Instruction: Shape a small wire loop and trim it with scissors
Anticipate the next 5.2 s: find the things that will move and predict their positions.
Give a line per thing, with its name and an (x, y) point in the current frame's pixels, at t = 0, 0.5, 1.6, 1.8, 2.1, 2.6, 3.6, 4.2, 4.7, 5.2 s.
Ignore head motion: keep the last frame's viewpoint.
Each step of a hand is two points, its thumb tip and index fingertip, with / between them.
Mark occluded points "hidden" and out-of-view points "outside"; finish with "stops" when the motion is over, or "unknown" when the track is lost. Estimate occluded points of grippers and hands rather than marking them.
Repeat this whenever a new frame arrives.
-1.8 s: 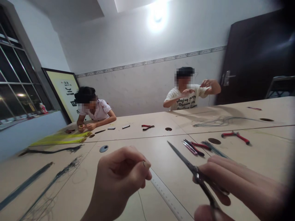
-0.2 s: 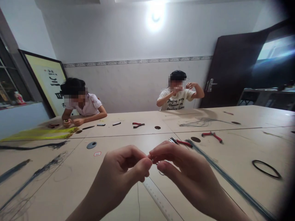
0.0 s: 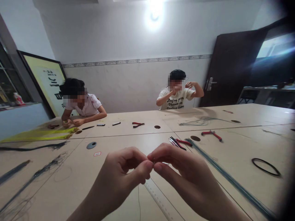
thin wire with small loop: (151, 161) (151, 161) (149, 160) (152, 160) (153, 163) (154, 165) (154, 164) (153, 162) (152, 160) (155, 166)
left hand: (153, 160)/(150, 172) (154, 160)/(153, 173) (146, 164)/(148, 173) (149, 163)/(150, 173) (152, 164)/(150, 173) (153, 171)/(150, 175) (153, 167)/(151, 173) (151, 165)/(152, 173) (151, 162)/(151, 171) (158, 170)/(161, 177)
right hand: (150, 164)/(148, 167) (153, 163)/(154, 171) (163, 157)/(162, 164) (160, 161)/(156, 163) (159, 164)/(154, 169) (160, 164)/(154, 173) (159, 163)/(157, 173) (160, 161)/(156, 171) (165, 156)/(156, 153) (162, 158)/(159, 172)

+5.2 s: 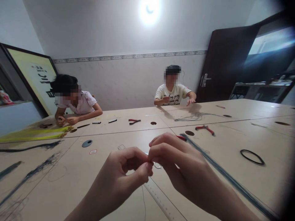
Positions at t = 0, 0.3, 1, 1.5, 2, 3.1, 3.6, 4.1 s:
small silver scissors: (153, 158) (153, 158) (154, 161) (141, 144) (149, 161) (150, 169) stops
thin wire with small loop: (149, 161) (147, 158) (123, 144) (124, 146) (121, 149) (126, 155) stops
left hand: (151, 165)/(154, 172) (148, 161)/(148, 169) (126, 143)/(125, 151) (128, 148)/(123, 155) (128, 149)/(124, 155) (129, 155)/(128, 158) (130, 155)/(130, 160) (131, 155)/(134, 160)
right hand: (156, 154)/(152, 167) (152, 143)/(151, 146) (155, 163)/(156, 159) (139, 145)/(140, 139) (153, 178)/(153, 162) (155, 183)/(154, 169) (155, 182)/(155, 169) (156, 180)/(155, 165)

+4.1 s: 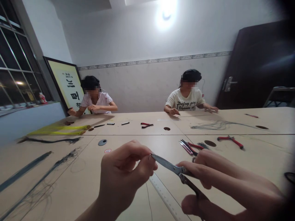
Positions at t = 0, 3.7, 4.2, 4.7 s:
left hand: (154, 157)/(161, 161) (153, 157)/(156, 162) (155, 155)/(157, 161) (148, 154)/(154, 164)

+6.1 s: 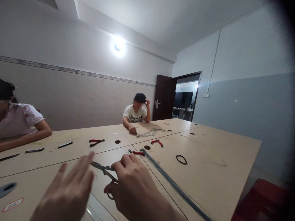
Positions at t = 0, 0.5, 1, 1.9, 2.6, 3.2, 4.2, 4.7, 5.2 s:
small silver scissors: (105, 170) (117, 157) (119, 179) hidden hidden (98, 185) stops
thin wire with small loop: hidden hidden (69, 174) (94, 184) (91, 192) (89, 180) (95, 189) (89, 185) (97, 186)
right hand: (106, 185)/(112, 176) (112, 170)/(117, 167) (117, 182)/(120, 177) (92, 187)/(85, 189) (95, 189)/(93, 200) (100, 177)/(97, 185) (100, 185)/(99, 196) (109, 174)/(104, 186) (101, 178)/(96, 186)

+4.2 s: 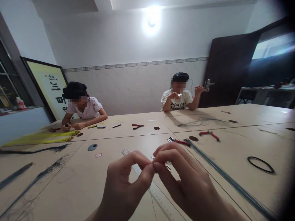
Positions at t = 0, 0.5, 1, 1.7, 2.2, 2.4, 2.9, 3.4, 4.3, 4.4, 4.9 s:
small silver scissors: (165, 165) (165, 165) (165, 165) (163, 163) (154, 154) (150, 159) (151, 153) (155, 162) (156, 163) stops
thin wire with small loop: (153, 163) (147, 158) (154, 161) (139, 152) (134, 148) (131, 148) (124, 148) (124, 148) (126, 150) stops
left hand: (151, 163)/(153, 177) (148, 158)/(152, 171) (154, 162)/(157, 179) (139, 154)/(139, 162) (135, 150)/(135, 158) (132, 151)/(131, 159) (127, 150)/(125, 158) (129, 148)/(127, 155) (129, 150)/(129, 160) stops
right hand: (157, 161)/(158, 169) (164, 154)/(162, 163) (158, 155)/(155, 161) (162, 166)/(163, 162) (151, 158)/(155, 159) (142, 160)/(149, 165) (149, 166)/(149, 161) (154, 181)/(145, 162) (156, 180)/(149, 166) (156, 181)/(149, 167) (154, 182)/(147, 163)

